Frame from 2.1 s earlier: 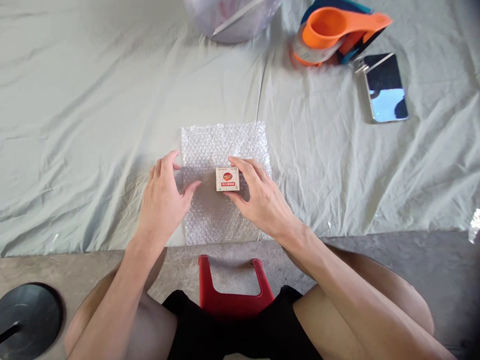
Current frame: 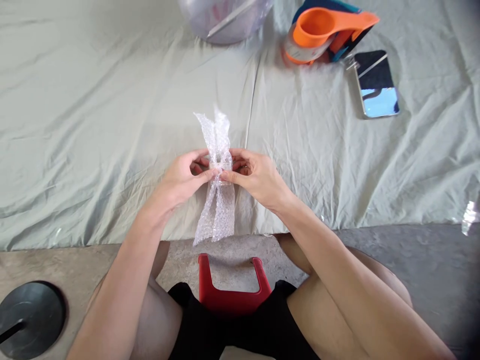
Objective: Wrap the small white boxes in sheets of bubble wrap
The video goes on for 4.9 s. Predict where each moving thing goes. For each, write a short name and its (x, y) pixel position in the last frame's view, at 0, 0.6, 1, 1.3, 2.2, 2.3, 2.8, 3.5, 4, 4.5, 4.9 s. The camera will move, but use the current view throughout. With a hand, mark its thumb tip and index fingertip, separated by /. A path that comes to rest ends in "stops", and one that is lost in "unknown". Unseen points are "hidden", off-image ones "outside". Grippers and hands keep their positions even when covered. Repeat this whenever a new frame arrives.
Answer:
bubble wrap sheet: (218, 177) (219, 182) (226, 194) (224, 195) (224, 177) (224, 174) (218, 172) (224, 177) (220, 171) (231, 178) (233, 179)
left hand: (218, 170)/(217, 157) (216, 170)/(222, 168) (203, 186)/(228, 185) (198, 193)/(227, 182) (221, 175)/(215, 182) (219, 169)/(214, 182) (213, 163)/(207, 158) (226, 182)/(224, 159) (224, 189)/(238, 169) (229, 190)/(237, 167) (232, 183)/(236, 163)
right hand: (214, 174)/(219, 159) (228, 172)/(224, 164) (239, 179)/(226, 185) (245, 188)/(218, 181) (227, 182)/(228, 185) (225, 177)/(231, 184) (227, 166)/(225, 169) (222, 185)/(220, 172) (231, 192)/(223, 175) (241, 198)/(229, 164) (267, 247)/(259, 231)

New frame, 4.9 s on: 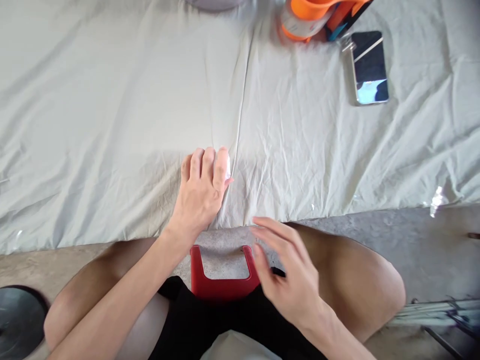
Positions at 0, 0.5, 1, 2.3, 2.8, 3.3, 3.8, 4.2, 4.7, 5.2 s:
bubble wrap sheet: (225, 168) (228, 168) (225, 164) (221, 172) (214, 163) (219, 163) (211, 167) (208, 169) (210, 157) (211, 144)
strip of clear tape: (313, 207) (317, 214) (342, 213) hidden hidden hidden hidden hidden hidden hidden
left hand: (224, 173)/(229, 151) (224, 175)/(229, 153) (223, 174)/(228, 154) (215, 168)/(223, 167) (215, 173)/(221, 150) (210, 173)/(220, 153) (212, 178)/(221, 161) (210, 177)/(201, 155) (208, 158)/(207, 146) (206, 155)/(208, 134)
right hand: (261, 239)/(254, 224) (307, 220)/(313, 218) (334, 216)/(343, 218) (219, 156)/(215, 173) (235, 169)/(216, 151) (216, 154)/(206, 152) (216, 156)/(206, 157) (217, 159)/(208, 151) (216, 141)/(210, 140) (216, 119)/(213, 131)

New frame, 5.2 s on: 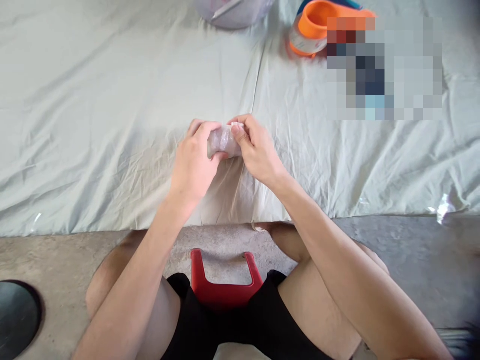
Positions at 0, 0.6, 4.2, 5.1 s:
left hand: (218, 152)/(222, 132) (162, 101)/(191, 101) unknown
right hand: (233, 116)/(227, 130) (303, 93)/(266, 101) unknown

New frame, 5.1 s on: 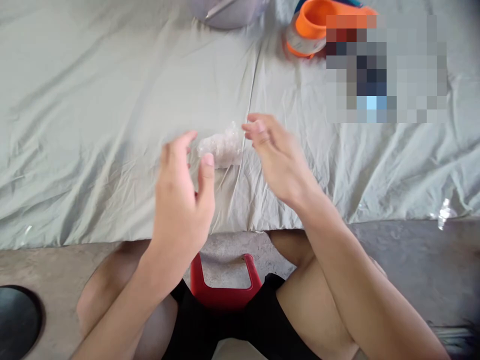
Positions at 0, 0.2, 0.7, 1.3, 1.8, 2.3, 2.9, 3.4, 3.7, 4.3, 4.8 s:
bubble wrap sheet: (221, 147) (218, 149) (224, 150) (231, 158) (223, 170) (226, 170) (225, 163) (227, 165) (228, 165) (227, 167) (222, 169)
strip of clear tape: hidden hidden hidden hidden hidden hidden (234, 173) (231, 271) (312, 230) (324, 224) (324, 224)
left hand: (205, 153)/(199, 132) (225, 157)/(207, 125) (222, 158)/(222, 127) (214, 172)/(228, 144) (224, 180)/(226, 150) (228, 182)/(230, 147) (221, 154)/(223, 159) (220, 153)/(220, 159) (219, 155)/(218, 160) (217, 157)/(225, 154) (228, 166)/(219, 179)
right hand: (258, 109)/(242, 123) (223, 128)/(223, 130) (227, 128)/(225, 119) (241, 106)/(224, 147) (232, 168)/(222, 166) (233, 161)/(232, 167) (241, 166)/(233, 177) (248, 264)/(227, 261) (316, 225)/(312, 214) (302, 198)/(323, 181) (230, 180)/(226, 178)

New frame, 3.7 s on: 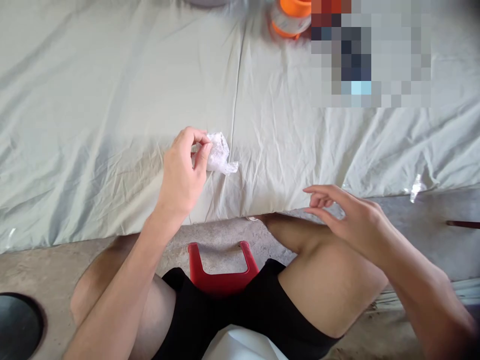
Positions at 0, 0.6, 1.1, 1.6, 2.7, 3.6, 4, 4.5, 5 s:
small white box with red logo: hidden hidden hidden hidden hidden (212, 149) (208, 142) (208, 144) (272, 121)
bubble wrap sheet: (218, 154) (217, 155) (212, 158) (212, 165) (213, 159) (221, 145) (224, 109) (221, 120) (211, 131)
strip of clear tape: (300, 210) (311, 202) stops
left hand: (208, 143)/(208, 147) (206, 145)/(214, 141) (217, 152)/(210, 166) (213, 164)/(210, 142) (196, 141)/(201, 151) (178, 125)/(199, 124) (194, 122)/(205, 117) (191, 158)/(202, 134) (208, 164)/(202, 128)
right hand: (304, 206)/(301, 196) (291, 181)/(310, 164) (221, 167)/(217, 166) (227, 165)/(224, 171) (232, 154)/(239, 158) (265, 118)/(241, 140) (207, 169)/(182, 164) (211, 154)/(208, 138) (271, 113)/(271, 121)

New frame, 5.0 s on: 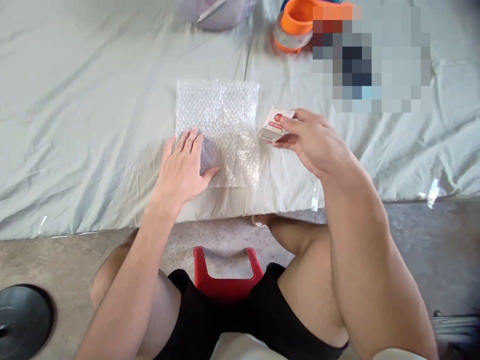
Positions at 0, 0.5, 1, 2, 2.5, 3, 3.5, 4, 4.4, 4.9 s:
small white box with red logo: (275, 125) (282, 129) (290, 120) (296, 118) (296, 118) (289, 118) (271, 108) (275, 106) (271, 113) (274, 111)
left hand: (215, 164)/(210, 132) (215, 163)/(212, 133) (215, 164)/(207, 135) (194, 155)/(195, 129) (195, 155)/(196, 132) (197, 156)/(195, 133) (197, 155)/(195, 133) (206, 157)/(209, 129) (203, 157)/(204, 133) (204, 157)/(204, 134)
right hand: (274, 118)/(274, 125) (292, 122)/(290, 118) (275, 117)/(281, 94) (242, 150)/(237, 130) (253, 146)/(251, 129) (268, 128)/(267, 110) (269, 121)/(259, 97) (238, 152)/(226, 137) (263, 117)/(262, 97) (278, 82)/(268, 111)

